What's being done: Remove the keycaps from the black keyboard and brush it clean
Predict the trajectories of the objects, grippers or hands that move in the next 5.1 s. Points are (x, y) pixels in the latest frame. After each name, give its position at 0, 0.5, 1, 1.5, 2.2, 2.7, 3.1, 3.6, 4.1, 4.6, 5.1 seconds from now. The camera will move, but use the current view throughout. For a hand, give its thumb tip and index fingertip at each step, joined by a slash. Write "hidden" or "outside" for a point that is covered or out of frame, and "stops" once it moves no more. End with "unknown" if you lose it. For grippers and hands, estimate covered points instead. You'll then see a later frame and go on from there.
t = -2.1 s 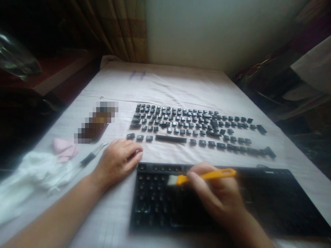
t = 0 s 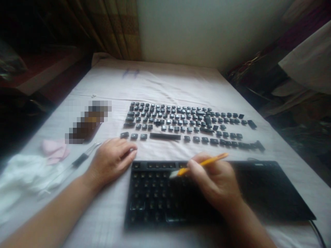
small yellow-handled brush: (200, 165) (197, 165) (212, 167) (222, 161) (222, 168) (216, 175) (217, 171) (225, 168) (222, 171) (221, 171) (230, 167)
right hand: (191, 161)/(190, 171) (190, 161)/(189, 172) (201, 160)/(201, 173) (206, 159)/(202, 155) (207, 164)/(205, 170) (206, 173)/(204, 182) (206, 169)/(202, 174) (213, 164)/(210, 171) (207, 169)/(203, 172) (206, 170)/(204, 174) (216, 165)/(214, 169)

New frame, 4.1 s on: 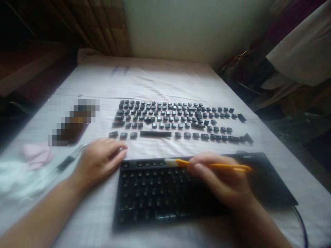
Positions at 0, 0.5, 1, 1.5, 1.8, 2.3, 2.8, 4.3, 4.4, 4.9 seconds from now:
small yellow-handled brush: (208, 166) (207, 166) (216, 161) (214, 162) (209, 163) (213, 163) (215, 163) (239, 147) (229, 150) (220, 158)
right hand: (194, 164)/(190, 168) (193, 166)/(190, 170) (203, 161)/(200, 164) (201, 160)/(199, 163) (198, 164)/(194, 168) (199, 164)/(197, 167) (201, 165)/(199, 167) (226, 138)/(225, 147) (219, 142)/(218, 152) (211, 158)/(206, 160)

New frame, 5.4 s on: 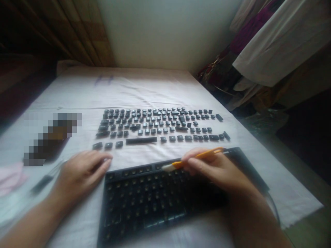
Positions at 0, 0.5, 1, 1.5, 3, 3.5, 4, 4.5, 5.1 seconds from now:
small yellow-handled brush: (193, 159) (190, 161) (189, 160) (201, 153) (228, 137) (255, 139) (213, 147) (202, 159) (198, 170)
left hand: (108, 163)/(110, 159) (108, 163)/(110, 159) (108, 163)/(110, 159) (108, 163)/(110, 159) (110, 164)/(109, 159) (109, 163)/(109, 158) (104, 168)/(103, 163) (106, 167)/(108, 161) (106, 168)/(108, 161)
right hand: (186, 160)/(184, 164) (183, 161)/(181, 164) (179, 162)/(178, 166) (191, 151)/(191, 158) (219, 131)/(214, 132) (232, 139)/(231, 143) (201, 147)/(200, 151) (193, 162)/(190, 166) (191, 172)/(188, 179)

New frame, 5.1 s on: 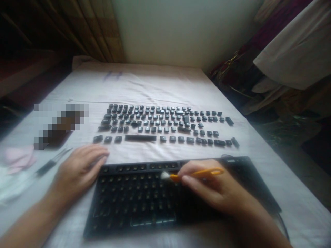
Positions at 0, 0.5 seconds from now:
small yellow-handled brush: (193, 175) (200, 172)

